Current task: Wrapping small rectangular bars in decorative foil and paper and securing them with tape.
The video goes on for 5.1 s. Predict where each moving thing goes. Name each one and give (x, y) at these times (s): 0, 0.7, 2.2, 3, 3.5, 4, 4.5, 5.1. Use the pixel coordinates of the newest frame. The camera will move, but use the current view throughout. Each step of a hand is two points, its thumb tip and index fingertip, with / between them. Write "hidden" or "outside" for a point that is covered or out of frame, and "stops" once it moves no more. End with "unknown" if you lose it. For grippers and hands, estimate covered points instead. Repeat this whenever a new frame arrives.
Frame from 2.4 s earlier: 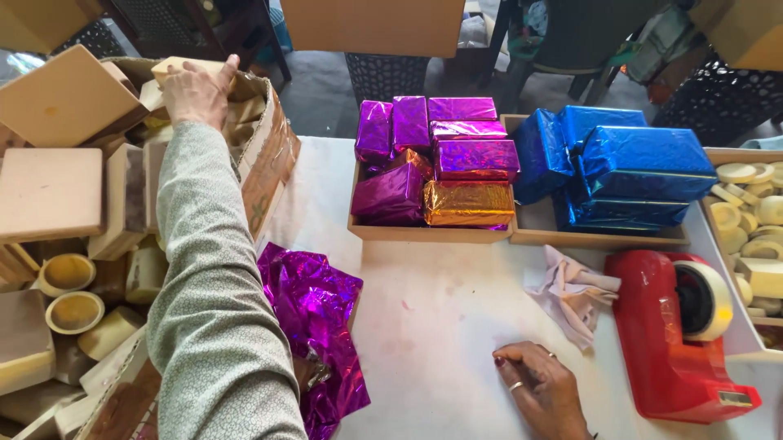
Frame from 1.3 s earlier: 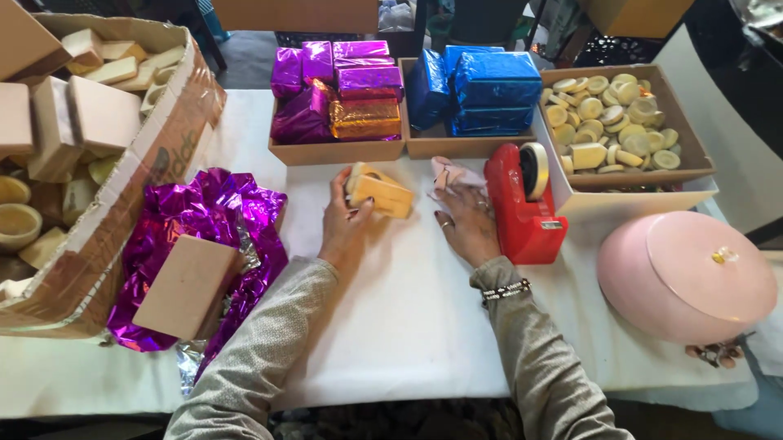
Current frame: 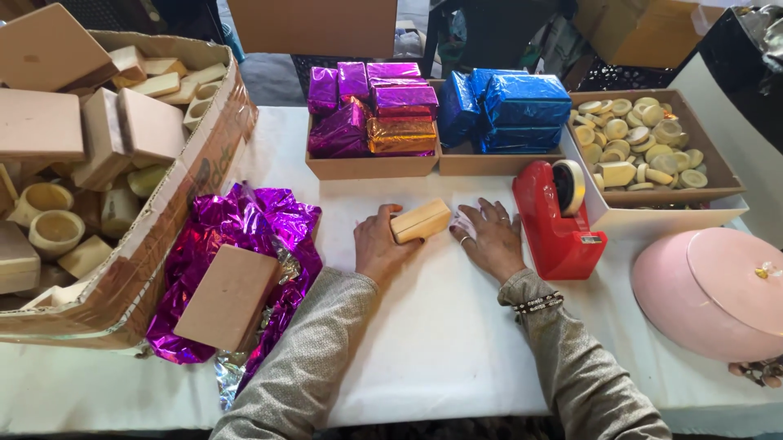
small light wooden box with lid: (420, 221) (454, 224) (437, 235) stops
pale pink cloth: (462, 221) (414, 237) (471, 211) (507, 208) stops
left hand: (421, 241)/(399, 210) (442, 258)/(423, 225) (331, 182)/(348, 173) (377, 201)/(388, 181) (391, 204)/(408, 188) (395, 209)/(411, 193) (392, 205)/(410, 192) (416, 218)/(416, 214)
right hand: (457, 233)/(463, 204) (434, 235)/(426, 216) (470, 200)/(469, 197) (445, 219)/(454, 197) (431, 237)/(430, 231) (436, 230)/(434, 226) (437, 228)/(436, 222) (447, 219)/(447, 213)

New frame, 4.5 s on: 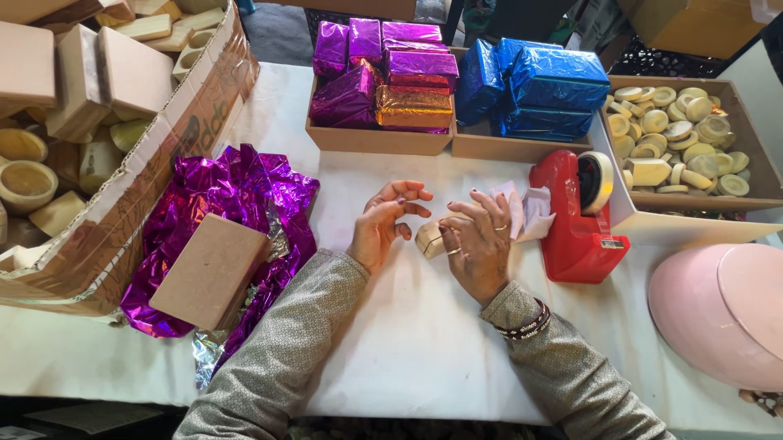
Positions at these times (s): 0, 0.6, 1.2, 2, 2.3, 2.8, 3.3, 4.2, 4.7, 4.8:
small light wooden box with lid: (438, 236) (438, 236) (438, 236) (438, 236) (459, 231) (444, 235) (457, 233) (429, 226) (442, 233) (475, 226)
pale pink cloth: (522, 211) (522, 211) (522, 211) (540, 208) (504, 210) (470, 214) (504, 200) (467, 201) (473, 207) (445, 216)
left hand: (396, 199)/(418, 185) (422, 216)/(423, 211) (81, 295)/(87, 293) (382, 276)/(375, 241) (447, 265)/(439, 218) (450, 260)/(433, 232) (446, 262)/(427, 244) (434, 236)/(436, 210) (445, 259)/(427, 221) (434, 259)/(424, 220)
right hand: (444, 229)/(444, 222) (457, 220)/(457, 213) (464, 216)/(462, 212) (493, 214)/(497, 201) (485, 232)/(502, 191) (466, 235)/(456, 217) (508, 196)/(508, 190) (438, 230)/(436, 208) (471, 210)/(474, 193) (437, 230)/(439, 210)

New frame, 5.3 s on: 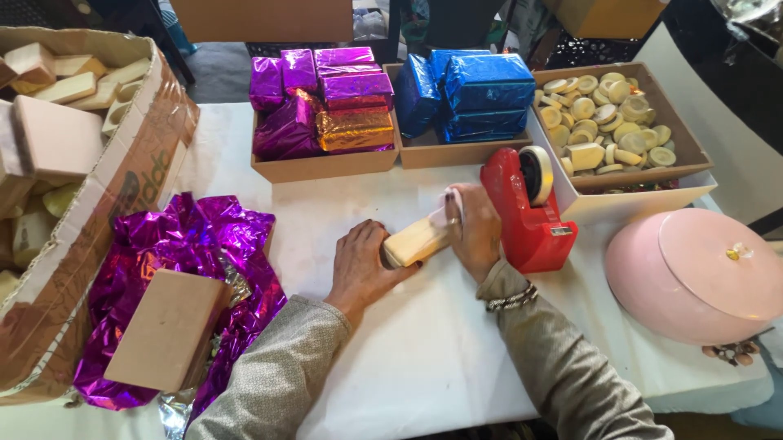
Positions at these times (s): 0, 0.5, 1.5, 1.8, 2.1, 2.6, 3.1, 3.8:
small light wooden box with lid: (418, 241) (420, 243) (417, 230) (431, 221) (417, 235) (406, 245) (397, 242) (416, 243)
pale pink cloth: (449, 208) (447, 214) (446, 205) (397, 235) (440, 219) (419, 241) (406, 235) (438, 215)
left hand: (417, 272)/(389, 240) (418, 273)/(391, 239) (417, 255)/(399, 218) (413, 261)/(401, 238) (416, 263)/(399, 247) (413, 266)/(399, 240) (411, 248)/(403, 223) (422, 266)/(408, 231)
right hand: (450, 201)/(451, 192) (442, 209)/(442, 205) (444, 202)/(446, 191) (390, 256)/(385, 231) (441, 209)/(440, 201) (413, 230)/(413, 220) (405, 242)/(401, 220) (440, 212)/(441, 199)

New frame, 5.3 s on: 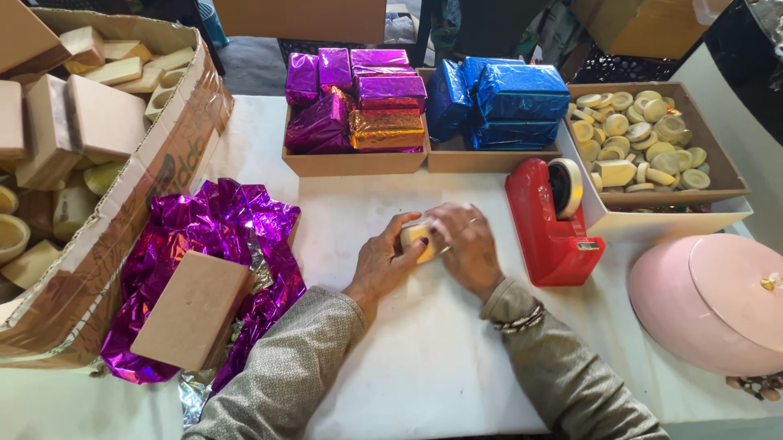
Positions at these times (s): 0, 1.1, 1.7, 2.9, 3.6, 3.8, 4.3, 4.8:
small light wooden box with lid: (420, 238) (421, 248) (434, 239) (440, 241) (435, 239) (425, 242) (437, 240) (433, 243)
pale pink cloth: (437, 230) (425, 232) (453, 211) (463, 218) (459, 223) (442, 231) (470, 220) (454, 223)
left hand: (424, 246)/(417, 218) (428, 267)/(420, 209) (425, 256)/(416, 212) (435, 259)/(415, 230) (436, 263)/(420, 238) (434, 261)/(417, 215) (434, 259)/(412, 207) (435, 266)/(414, 203)
right hand: (439, 238)/(426, 215) (438, 230)/(437, 210) (460, 213)/(462, 197) (466, 210)/(462, 209) (462, 215)/(461, 207) (450, 224)/(454, 209) (474, 209)/(468, 207) (449, 223)/(449, 216)

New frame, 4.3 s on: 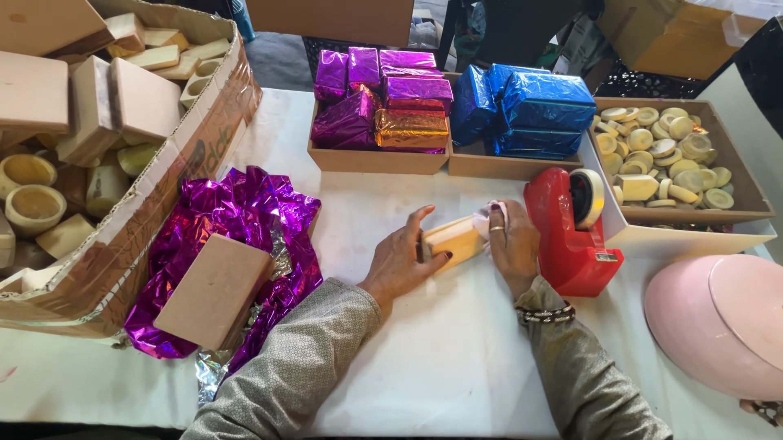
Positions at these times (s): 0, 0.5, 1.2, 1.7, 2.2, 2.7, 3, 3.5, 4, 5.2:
small light wooden box with lid: (453, 241) (449, 244) (449, 237) (442, 244) (451, 238) (451, 249) (452, 241) (454, 240) (436, 243) (423, 240)
pale pink cloth: (487, 224) (471, 225) (471, 218) (468, 222) (485, 216) (473, 227) (485, 215) (486, 220) (461, 220) (444, 224)
left hand: (449, 259)/(431, 207) (449, 266)/(433, 203) (452, 270)/(440, 216) (453, 265)/(440, 232) (452, 260)/(437, 231) (450, 270)/(438, 246) (451, 263)/(438, 231) (450, 262)/(434, 209) (450, 266)/(430, 201) (437, 247)/(416, 198)
right hand: (492, 213)/(486, 211) (467, 225)/(467, 218) (473, 216)/(469, 210) (480, 224)/(482, 207) (485, 212)/(485, 207) (465, 222)/(466, 217) (489, 213)/(489, 205) (481, 216)/(476, 211) (450, 237)/(446, 221) (434, 254)/(430, 227)

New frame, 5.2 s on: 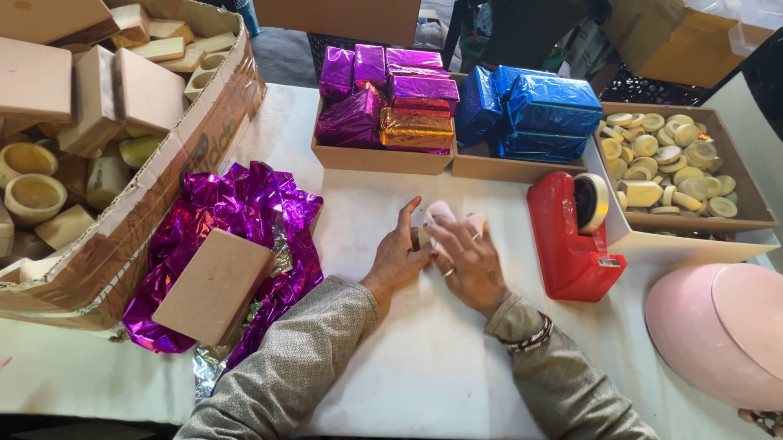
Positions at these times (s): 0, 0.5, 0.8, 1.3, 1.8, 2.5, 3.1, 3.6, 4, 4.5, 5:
small light wooden box with lid: (423, 238) (451, 239) (452, 242) (453, 249) (452, 240) (446, 236) (447, 240) (428, 250) (447, 238) (450, 240) (434, 234)
pale pink cloth: (445, 222) (475, 216) (474, 218) (472, 218) (480, 217) (478, 216) (473, 217) (448, 221) (486, 198) (476, 217) (456, 209)
left hand: (438, 246)/(417, 196) (443, 268)/(439, 211) (439, 261)/(444, 230) (458, 290)/(458, 238) (445, 280)/(451, 236) (451, 255)/(439, 220) (447, 267)/(439, 232) (442, 265)/(430, 241) (447, 266)/(433, 236) (446, 265)/(436, 239) (436, 238)/(426, 213)
right hand: (435, 253)/(431, 226) (476, 213)/(470, 210) (474, 214)/(469, 207) (470, 217)/(466, 209) (479, 213)/(474, 209) (476, 213)/(470, 208) (470, 219)/(471, 208) (431, 250)/(430, 222) (483, 214)/(484, 206) (474, 217)/(470, 213) (451, 228)/(447, 207)

